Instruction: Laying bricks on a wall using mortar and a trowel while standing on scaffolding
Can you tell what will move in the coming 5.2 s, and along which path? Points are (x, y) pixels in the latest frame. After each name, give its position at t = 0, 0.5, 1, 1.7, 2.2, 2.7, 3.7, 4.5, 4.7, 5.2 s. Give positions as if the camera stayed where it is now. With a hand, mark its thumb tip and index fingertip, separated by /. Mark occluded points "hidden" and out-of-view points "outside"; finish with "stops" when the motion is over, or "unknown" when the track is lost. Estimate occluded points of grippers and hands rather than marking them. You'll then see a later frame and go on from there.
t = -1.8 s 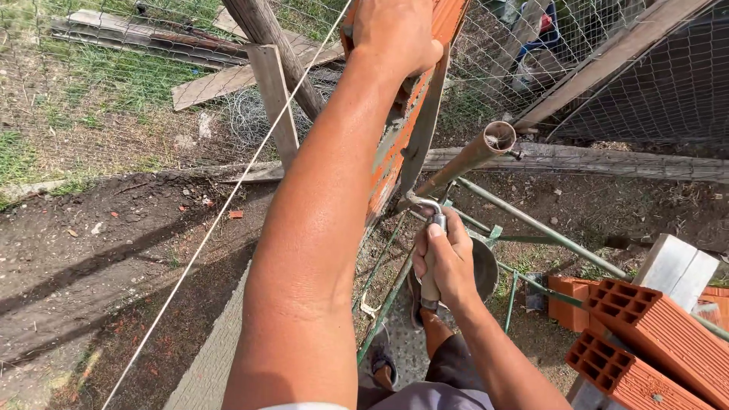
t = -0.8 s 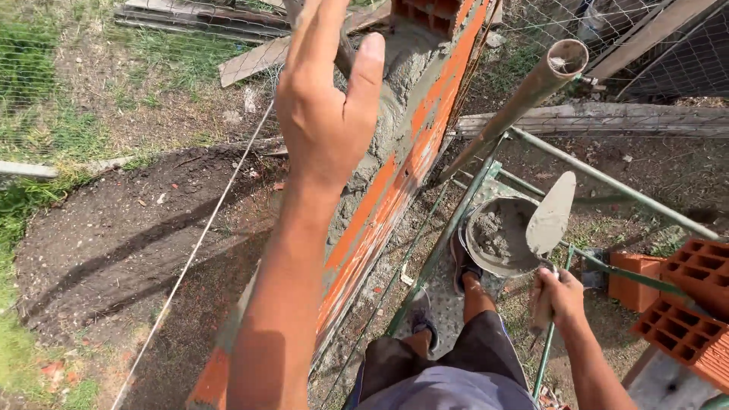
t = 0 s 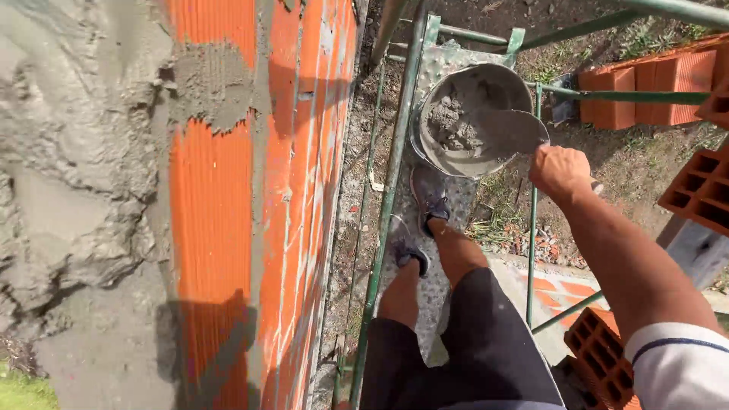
bricklaying trowel with wooden handle: (526, 139) (470, 145) (479, 167) (277, 210) (347, 192) outside outside (314, 147) (344, 178) (503, 184)
right hand: (542, 159)/(548, 175) (473, 153)/(480, 165) (500, 199)/(500, 214) outside outside unknown

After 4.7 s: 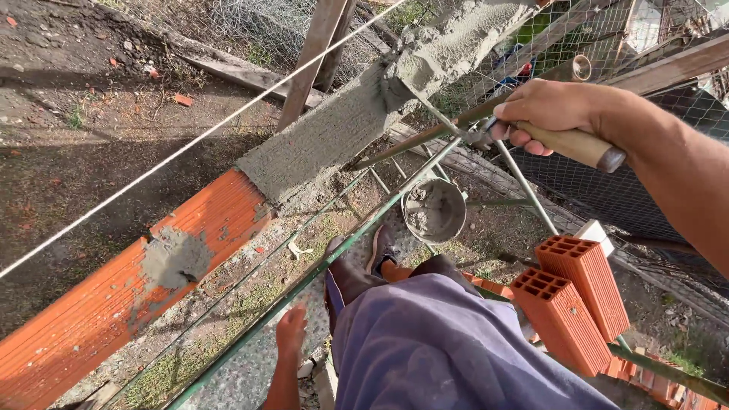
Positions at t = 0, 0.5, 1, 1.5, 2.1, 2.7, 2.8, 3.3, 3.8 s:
bricklaying trowel with wooden handle: (469, 131) (449, 235) (410, 214) stops
orange hollow clay brick: hidden (464, 402) (464, 402) (464, 402) (464, 402) outside outside (517, 365) (505, 263)
left hand: (302, 305)/(298, 306) (292, 313)/(292, 306) (345, 247)/(332, 251) (426, 275)/(416, 266) (469, 363)/(443, 346) (470, 359)/(452, 358) (484, 358)/(468, 342) (515, 317)/(495, 278) (398, 289)/(405, 241)
right hand: (498, 110)/(503, 140) (488, 244)/(491, 258) (442, 229)/(439, 225) (475, 373)/(477, 370) outside outside outside outside unknown

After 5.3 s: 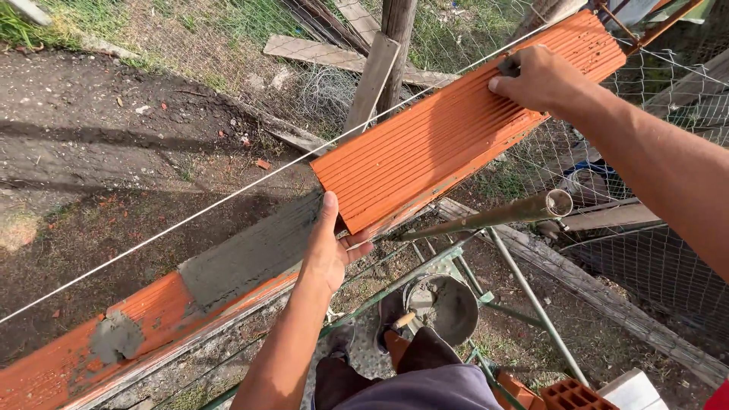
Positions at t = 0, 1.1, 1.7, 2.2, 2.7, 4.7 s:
bricklaying trowel with wooden handle: (417, 306) (417, 306) (417, 306) (417, 306) (417, 306) (476, 347)
orange hollow clay brick: (424, 150) (423, 141) (419, 142) (427, 137) (426, 136) (417, 119)
left hand: (328, 195)/(351, 201) (325, 179)/(341, 189) (333, 188)/(303, 187) (352, 173)/(331, 177) (351, 177)/(340, 179) (311, 325)/(299, 290)
right hand: (492, 83)/(510, 87) (480, 90)/(504, 59) (471, 142)/(506, 105) (433, 171)/(500, 139) (429, 163)/(498, 133) (473, 354)/(463, 357)

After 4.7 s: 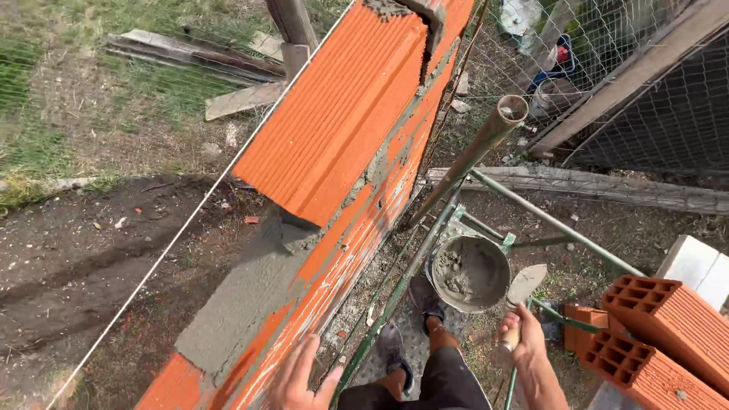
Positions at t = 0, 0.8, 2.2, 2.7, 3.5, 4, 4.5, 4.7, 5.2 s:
bricklaying trowel with wooden handle: (522, 296) (508, 87) outside (527, 61) (453, 103) (385, 190) (337, 308) (393, 270) (409, 8)
left hand: (336, 354)/(307, 325) (344, 172)/(309, 110) (331, 168)/(334, 114) (354, 187)/(331, 122) (335, 179)/(322, 132) (332, 178)/(317, 130) (344, 167)/(330, 119) (343, 168)/(330, 119) (339, 175)/(324, 127)
right hand: (521, 305)/(514, 312) (494, 134)/(483, 147) outside (541, 71)/(518, 96) (442, 134)/(430, 151) (367, 218)/(359, 238) (353, 326)/(354, 354) (423, 279)/(423, 307) (461, 49)/(478, 83)

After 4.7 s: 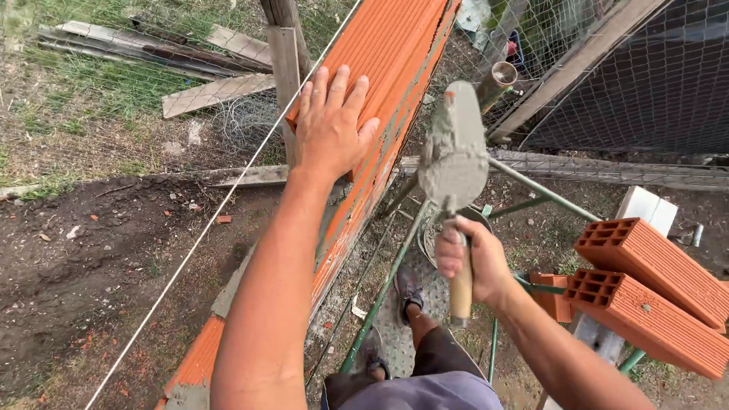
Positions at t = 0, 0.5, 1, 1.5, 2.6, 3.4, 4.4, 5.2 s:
bricklaying trowel with wooden handle: (453, 188) outside outside outside (537, 8) (506, 24) (486, 185) (345, 266)
left hand: (375, 123)/(363, 79) (372, 130)/(359, 86) (373, 131)/(361, 87) (375, 130)/(361, 86) (378, 126)/(365, 79) outside unknown
right hand: (452, 217)/(456, 239) (481, 13)/(498, 41) (478, 11)/(498, 43) outside/(510, 19) (514, 34)/(504, 50) (476, 46)/(470, 56) (491, 216)/(497, 234) (371, 266)/(379, 287)

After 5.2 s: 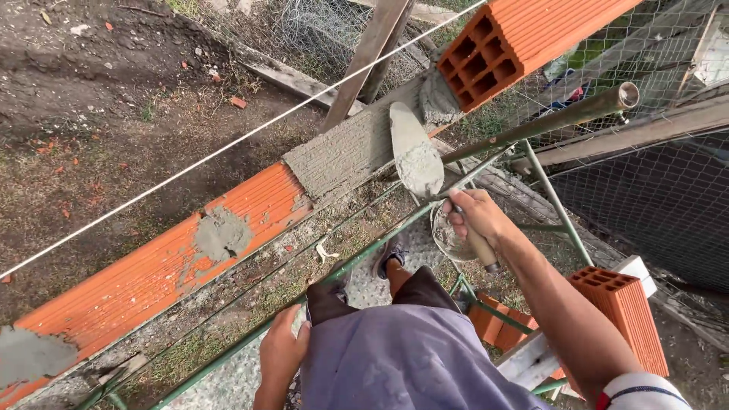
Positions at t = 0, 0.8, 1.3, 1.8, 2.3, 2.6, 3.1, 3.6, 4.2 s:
bricklaying trowel with wooden handle: (426, 180) (454, 165) outside outside outside outside outside outside outside
left hand: (306, 325)/(299, 304) (318, 320)/(312, 301) (343, 286)/(333, 269) (399, 262)/(387, 243) (399, 258)/(391, 242) (379, 270)/(371, 254) (377, 268)/(370, 251) (382, 263)/(374, 247) (379, 270)/(372, 254)
right hand: (452, 191)/(449, 213) (476, 183)/(472, 205) outside outside outside (721, 13)/outside outside (722, 22)/outside outside

